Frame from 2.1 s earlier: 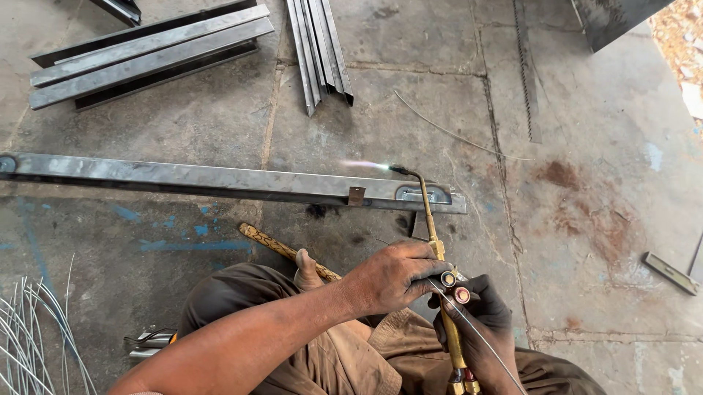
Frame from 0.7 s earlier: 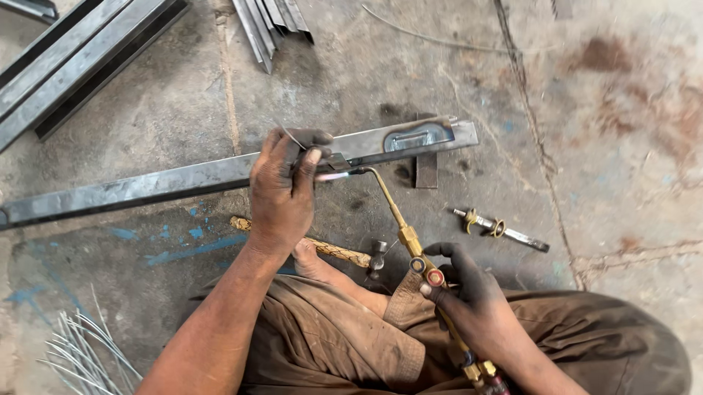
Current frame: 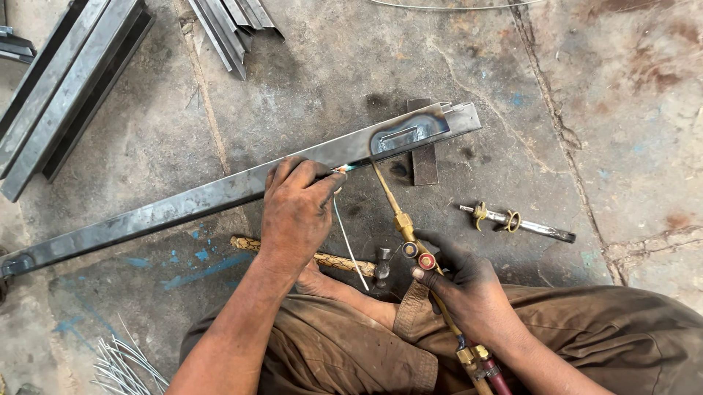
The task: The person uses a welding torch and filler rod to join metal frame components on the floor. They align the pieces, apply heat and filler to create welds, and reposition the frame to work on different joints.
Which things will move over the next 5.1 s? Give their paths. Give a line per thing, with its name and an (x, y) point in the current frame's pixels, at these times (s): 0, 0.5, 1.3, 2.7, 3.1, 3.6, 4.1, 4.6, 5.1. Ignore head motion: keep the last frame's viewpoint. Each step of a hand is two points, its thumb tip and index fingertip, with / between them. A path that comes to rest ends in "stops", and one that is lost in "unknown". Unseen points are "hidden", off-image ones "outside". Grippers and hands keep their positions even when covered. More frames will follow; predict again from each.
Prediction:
thin bent filler rod: (346, 239) (344, 242) (346, 238) (347, 241) (348, 240) (346, 249) stops
left hand: (331, 191)/(342, 179) (324, 193)/(339, 181) (325, 195)/(338, 181) (327, 197)/(340, 182) (328, 198)/(341, 183) (329, 201)/(341, 189) (330, 205)/(341, 194) stops

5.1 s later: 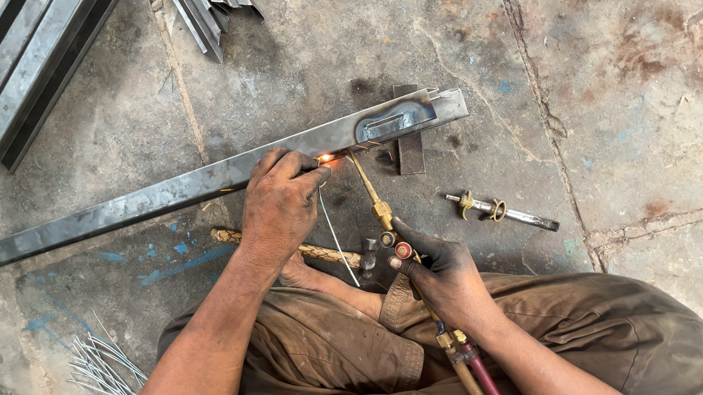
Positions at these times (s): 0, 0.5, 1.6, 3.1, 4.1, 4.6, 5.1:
brass gas welding torch: (384, 214) (387, 212) (385, 231) (365, 239) (363, 234) (363, 220) (357, 222)
thin bent filler rod: (333, 235) (329, 235) (148, 236) (167, 142) (212, 199) (229, 221) (274, 202)
left hand: (312, 186)/(326, 174) (316, 185)/(326, 172) (167, 215)/(168, 207) (183, 165)/(193, 156) (217, 146)/(215, 134) (228, 200)/(218, 189) (268, 180)/(258, 166)
right hand: (391, 262)/(392, 219) (394, 262)/(395, 219) (413, 286)/(406, 265) (370, 290)/(383, 291) (369, 291)/(389, 292) (370, 272)/(388, 273) (360, 273)/(384, 274)

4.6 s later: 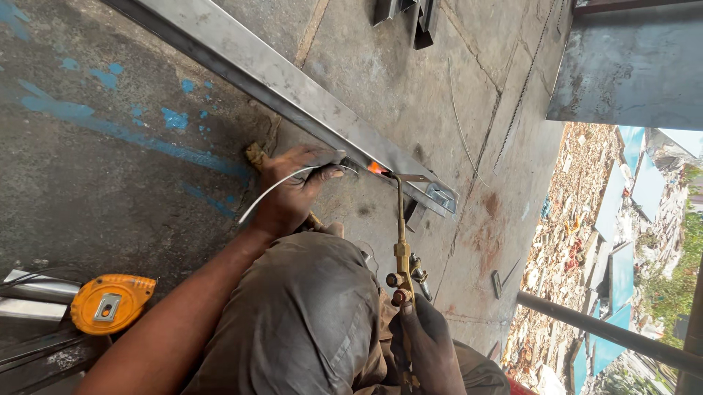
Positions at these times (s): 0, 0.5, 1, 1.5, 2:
thin bent filler rod: (283, 180) (322, 195) (333, 198) stops
left hand: (339, 170)/(342, 153) (365, 181)/(365, 164) (365, 181)/(367, 165) (366, 181)/(369, 167) (371, 182)/(371, 167)

